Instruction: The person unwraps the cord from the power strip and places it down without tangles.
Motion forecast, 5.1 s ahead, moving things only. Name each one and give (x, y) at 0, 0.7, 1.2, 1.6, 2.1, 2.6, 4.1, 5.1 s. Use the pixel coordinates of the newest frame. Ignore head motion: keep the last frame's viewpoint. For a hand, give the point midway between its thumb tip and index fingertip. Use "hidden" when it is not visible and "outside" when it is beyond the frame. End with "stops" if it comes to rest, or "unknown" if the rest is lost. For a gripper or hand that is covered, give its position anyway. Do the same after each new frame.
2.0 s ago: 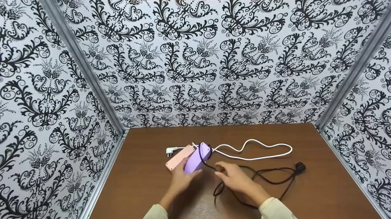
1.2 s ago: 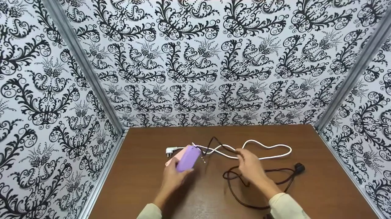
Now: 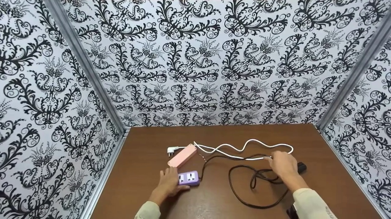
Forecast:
left hand: (184, 182) (229, 187) (228, 191) (219, 191) (227, 176) (215, 178) (230, 168) (188, 177)
right hand: (270, 162) (253, 170) (251, 171) (263, 160) (260, 171) (275, 169) (294, 169) (295, 169)

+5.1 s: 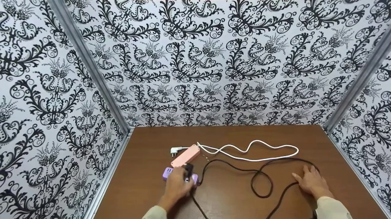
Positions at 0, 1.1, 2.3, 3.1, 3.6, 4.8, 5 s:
purple power strip with black cord: (180, 176) (161, 174) (155, 174) (156, 174) (148, 173) (144, 168) (144, 167)
left hand: (190, 178) (159, 171) (155, 181) (156, 177) (150, 175) (148, 170) (148, 170)
right hand: (300, 171) (304, 171) (312, 173) (314, 173) (327, 176) (326, 180) (327, 180)

